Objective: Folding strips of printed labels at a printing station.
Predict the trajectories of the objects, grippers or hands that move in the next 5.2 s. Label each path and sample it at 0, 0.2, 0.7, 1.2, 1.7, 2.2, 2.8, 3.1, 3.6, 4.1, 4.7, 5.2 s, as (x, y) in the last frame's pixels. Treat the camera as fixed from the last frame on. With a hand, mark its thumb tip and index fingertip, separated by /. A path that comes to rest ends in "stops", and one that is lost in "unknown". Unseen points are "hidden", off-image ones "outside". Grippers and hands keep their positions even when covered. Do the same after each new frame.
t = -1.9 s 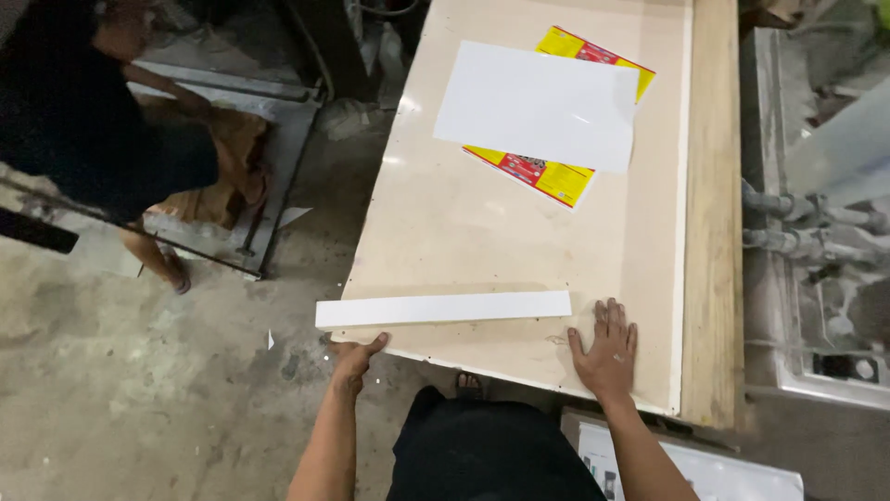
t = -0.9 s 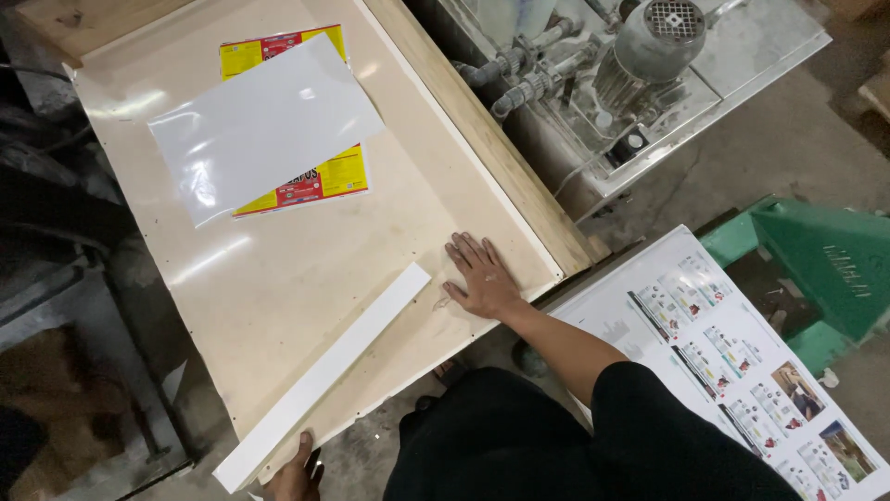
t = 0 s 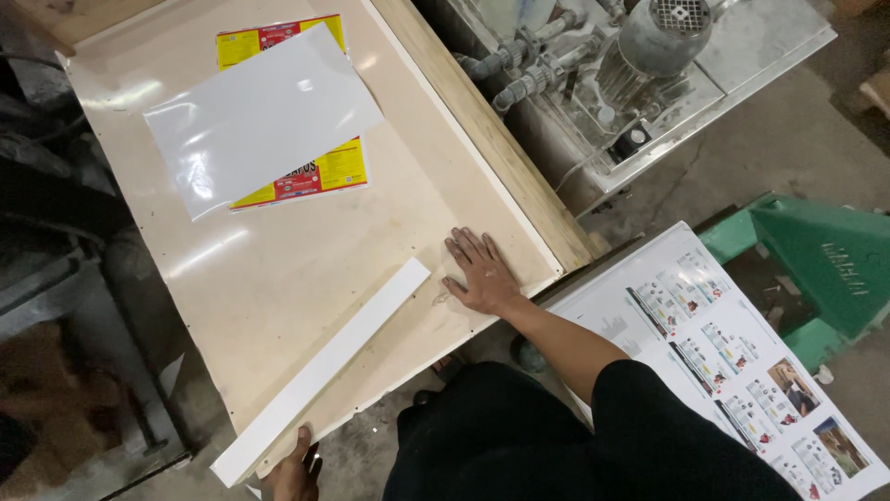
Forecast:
left hand: (305, 429)/(286, 429) (306, 430)/(286, 430) (306, 423)/(280, 434) (301, 408)/(282, 411) (315, 409)/(293, 417) (320, 402)/(275, 430) (328, 405)/(289, 422) (323, 407)/(286, 430) (323, 405)/(286, 434) (326, 403)/(289, 412) (325, 405)/(283, 441) (326, 406)/(283, 429)
right hand: (446, 281)/(450, 239) (446, 282)/(450, 240) (448, 280)/(453, 239) (476, 235)/(472, 216) (561, 183)/(566, 163) (496, 255)/(493, 243) (499, 258)/(497, 251) (500, 259)/(498, 254) (508, 261)/(505, 255) (506, 256)/(501, 253) (508, 252)/(504, 245) (503, 247)/(502, 246)

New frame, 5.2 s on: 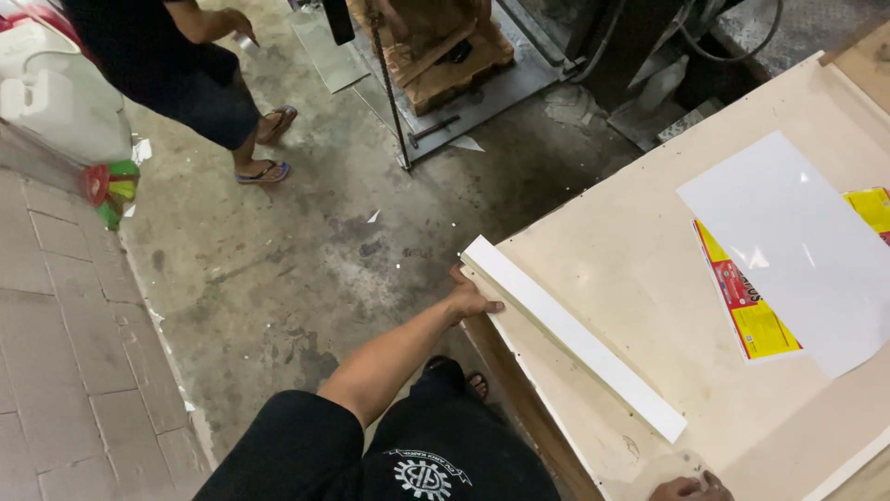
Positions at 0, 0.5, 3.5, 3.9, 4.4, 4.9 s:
stack of long white paper strips: (572, 337) (572, 337) (566, 336) (561, 330) (561, 323) (562, 320)
left hand: (504, 306)/(472, 267) (503, 306)/(480, 270) (551, 390)/(550, 326) (549, 391)/(555, 320) (548, 378)/(556, 319) (548, 372)/(553, 309)
right hand: (699, 483)/(700, 481) (696, 485)/(704, 479) (665, 416)/(689, 421) (664, 423)/(683, 426) (666, 416)/(685, 419) (669, 411)/(691, 412)

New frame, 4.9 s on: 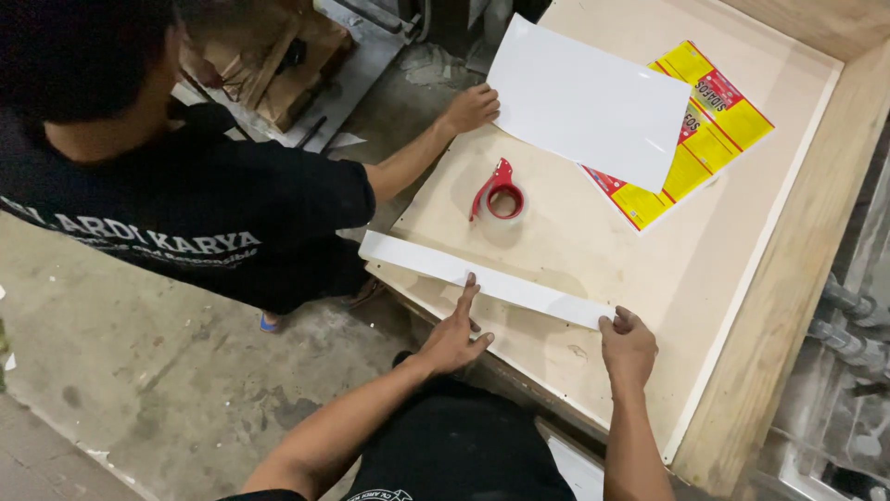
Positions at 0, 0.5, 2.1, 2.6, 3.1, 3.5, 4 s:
left hand: (491, 339)/(470, 280) (493, 339)/(476, 283) (386, 253)/(395, 242) (385, 253)/(392, 244) (385, 252)/(388, 244) (392, 240)/(377, 250) (394, 239)/(383, 245)

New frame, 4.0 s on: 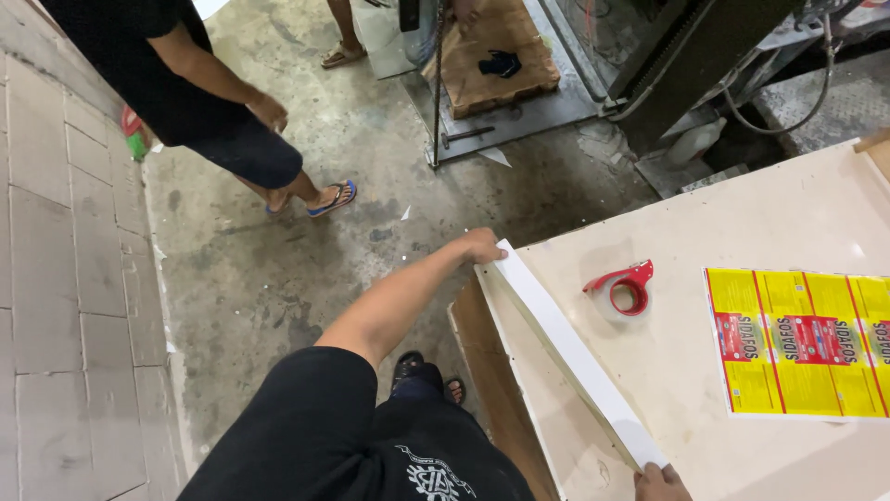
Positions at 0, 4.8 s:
stack of long white paper strips: (572, 355) (563, 377)
left hand: (508, 255)/(493, 252) (278, 446)/(278, 442)

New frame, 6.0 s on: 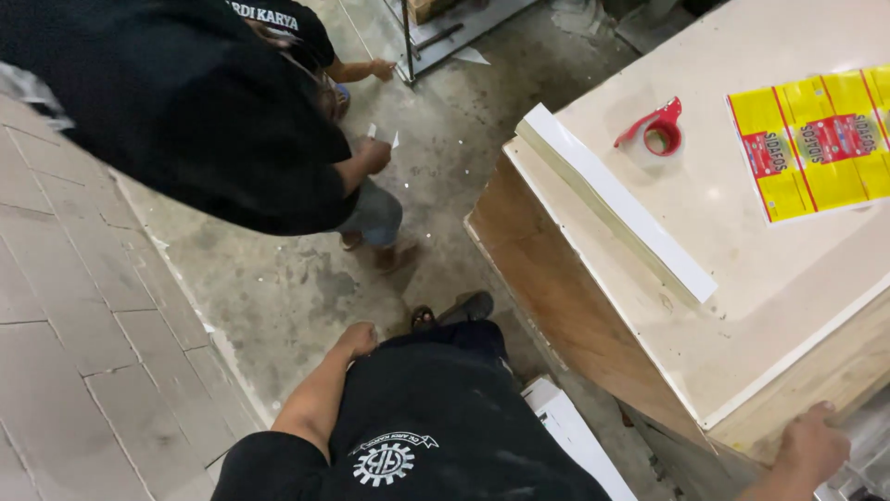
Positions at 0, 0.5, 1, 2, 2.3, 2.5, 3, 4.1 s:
left hand: (375, 339)/(373, 338) (374, 338)/(373, 335) (378, 330)/(378, 330) stops

